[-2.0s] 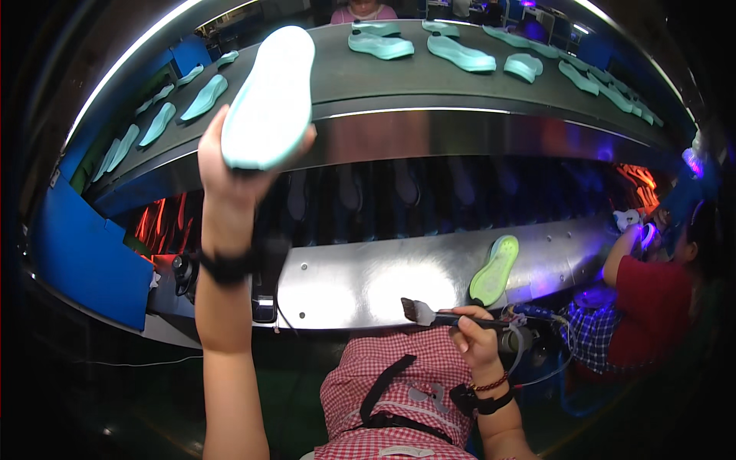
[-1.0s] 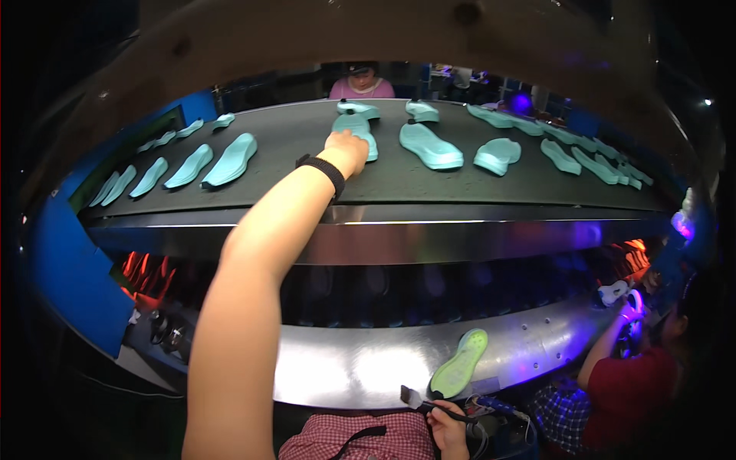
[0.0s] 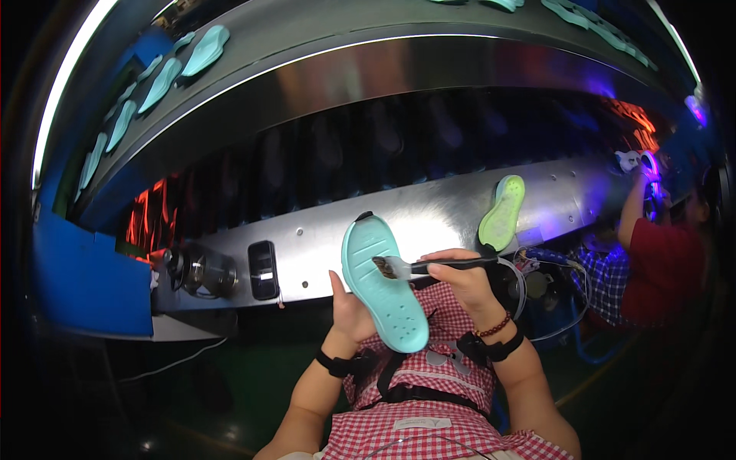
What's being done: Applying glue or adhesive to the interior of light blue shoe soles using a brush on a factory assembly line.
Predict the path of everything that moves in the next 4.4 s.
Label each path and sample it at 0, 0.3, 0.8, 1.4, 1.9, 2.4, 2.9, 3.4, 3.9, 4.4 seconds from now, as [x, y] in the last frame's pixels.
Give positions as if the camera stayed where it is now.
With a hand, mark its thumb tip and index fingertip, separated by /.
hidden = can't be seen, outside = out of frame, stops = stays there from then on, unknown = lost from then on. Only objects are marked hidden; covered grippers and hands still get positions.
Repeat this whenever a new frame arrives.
black-handled glue brush: [428, 267] [407, 254] [426, 270] [430, 298] [450, 313] [425, 307] [458, 340] [453, 331] [456, 350] [429, 362]
light blue shoe sole: [383, 283] [393, 288] [389, 297] [345, 275] [328, 269] [363, 234] [420, 285] [402, 304] [348, 299] [344, 294]
left hand: [329, 271]/[386, 260] [345, 277]/[383, 259] [336, 277]/[386, 263] [285, 280]/[331, 243] [264, 275]/[318, 230] [304, 283]/[355, 247] [373, 289]/[403, 291] [351, 296]/[388, 296] [268, 285]/[321, 265] [284, 278]/[345, 249]
right hand: [432, 269]/[427, 255] [394, 261]/[391, 248] [419, 286]/[412, 274] [422, 313]/[414, 298] [436, 331]/[431, 314] [428, 321]/[421, 303] [447, 353]/[433, 344] [458, 345]/[447, 337] [455, 363]/[447, 352] [420, 359]/[413, 350]

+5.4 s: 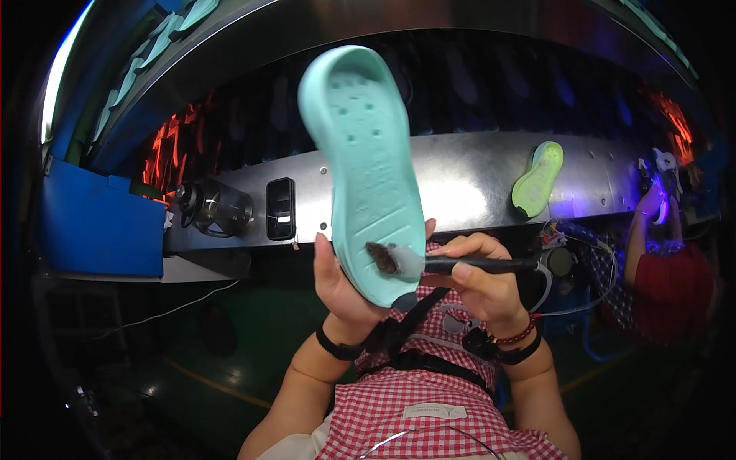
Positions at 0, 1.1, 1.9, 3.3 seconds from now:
black-handled glue brush: [449, 264] [458, 297] [487, 279] [505, 233]
light blue shoe sole: [368, 178] [448, 222] [416, 255] outside
left hand: [302, 224]/[371, 178] [390, 211]/[427, 216] [386, 242]/[407, 246] [206, 3]/outside
right hand: [455, 275]/[447, 257] [457, 305]/[447, 290] [493, 290]/[478, 281] [519, 239]/[513, 226]

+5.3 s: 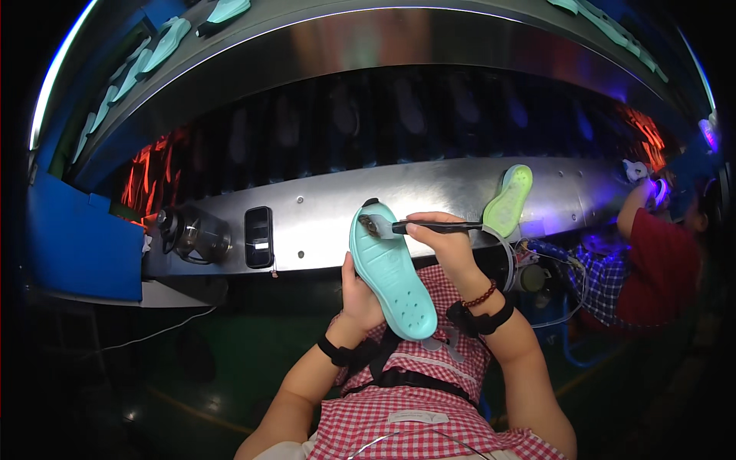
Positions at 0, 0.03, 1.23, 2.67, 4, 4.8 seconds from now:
black-handled glue brush: [420, 227] [418, 227] [436, 290] [467, 314] [442, 275] [447, 322]
light blue shoe sole: [391, 271] [392, 270] [341, 242] [417, 282] [366, 267] [331, 248]
left hand: [348, 252]/[399, 244] [348, 252]/[394, 243] [285, 247]/[348, 213] [387, 274]/[409, 267] [303, 240]/[371, 223] [251, 239]/[325, 199]
right hand: [412, 231]/[409, 220] [407, 236]/[405, 223] [428, 304]/[421, 286] [463, 328]/[447, 319] [428, 285]/[421, 266] [432, 337]/[421, 325]

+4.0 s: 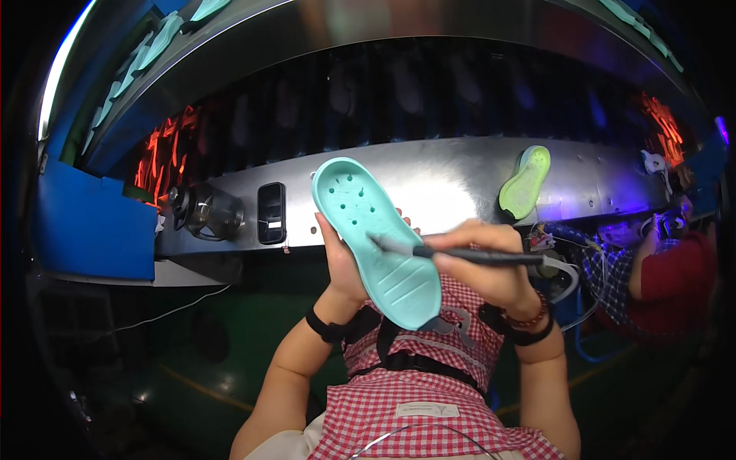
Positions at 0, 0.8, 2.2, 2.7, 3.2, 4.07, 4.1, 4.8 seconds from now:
black-handled glue brush: [454, 253] [457, 304] [452, 298] [484, 297] [492, 282] [470, 235] [473, 228] [432, 250]
light blue shoe sole: [376, 243] [338, 220] [436, 217] [427, 262] [404, 242] [405, 222] [404, 223] [405, 237]
left hand: [313, 214]/[383, 198] [258, 210]/[335, 170] [369, 209]/[410, 205] [399, 248]/[420, 247] [371, 232]/[397, 226] [370, 226]/[400, 221] [369, 226]/[400, 221] [387, 235]/[407, 227]
right hand: [439, 263]/[433, 242] [442, 319]/[431, 306] [448, 314]/[437, 302] [482, 306]/[461, 303] [486, 297]/[470, 286] [463, 232]/[463, 219] [466, 224]/[466, 213] [425, 252]/[428, 226]

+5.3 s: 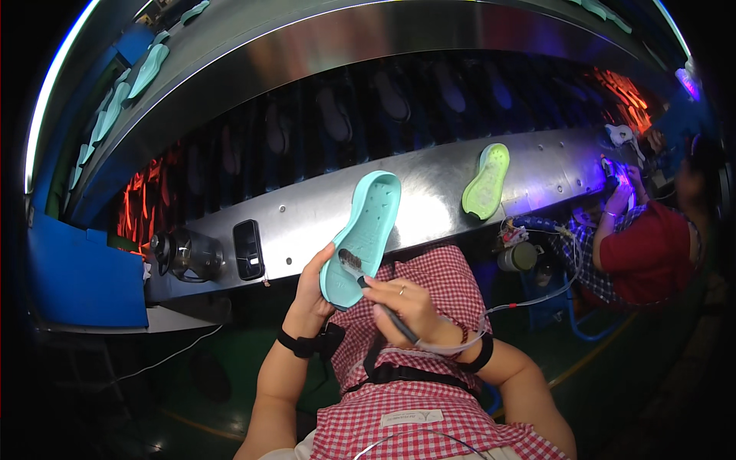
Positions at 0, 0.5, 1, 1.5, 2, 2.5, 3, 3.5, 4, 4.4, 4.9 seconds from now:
black-handled glue brush: [378, 297] [422, 229] [436, 216] [413, 272] [416, 257] [389, 307] [395, 300] [499, 210] [489, 208] [495, 228] [495, 225]
light blue shoe sole: [362, 239] [360, 244] [365, 240] [361, 238] [360, 238] [359, 234] [362, 237] [308, 212] [172, 45] stops
light blue shoe sole: hidden hidden hidden hidden hidden hidden hidden outside outside outside [260, 19]
left hand: [332, 245]/[354, 237] [317, 256]/[351, 248] [319, 252]/[359, 242] [316, 248]/[351, 241] [315, 246]/[356, 237] [314, 243]/[355, 232] [316, 247]/[354, 235] [260, 235]/[298, 214] outside/[227, 13] [300, 7]/outside [258, 67]/[267, 45]
right hand: [380, 309]/[370, 291] [424, 229]/[413, 216] [436, 212]/[424, 199] [433, 259]/[406, 262] [443, 244]/[418, 247] [403, 319]/[388, 306] [404, 315]/[392, 300] [534, 228]/[514, 206] [517, 220]/[499, 205] [501, 235]/[498, 219] [499, 231]/[498, 215]

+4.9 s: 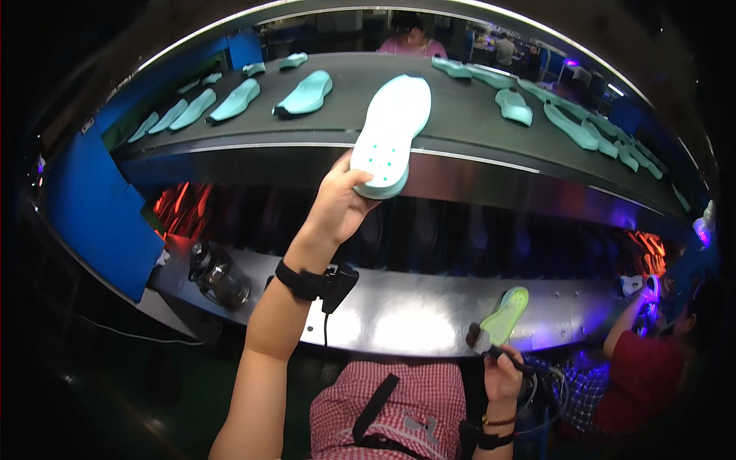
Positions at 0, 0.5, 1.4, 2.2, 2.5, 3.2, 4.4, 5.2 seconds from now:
black-handled glue brush: [499, 353] [429, 349] [430, 364] [414, 399] [422, 396] [416, 404] [438, 403] [396, 391]
light blue shoe sole: [390, 136] [389, 357] [382, 358] [351, 329] [346, 323] [417, 352] [366, 343] [363, 338]
left hand: [369, 171]/[378, 151] [352, 329]/[399, 336] [344, 330]/[389, 333] [295, 317]/[349, 300] [287, 310]/[341, 289] [380, 344]/[406, 349] [308, 310]/[359, 314] [327, 322]/[375, 317]
right hand: [501, 358]/[504, 345] [427, 349]/[423, 339] [419, 371]/[415, 359] [410, 409]/[404, 397] [418, 408]/[411, 395] [410, 415]/[402, 401] [432, 410]/[431, 396] [389, 389]/[389, 379]

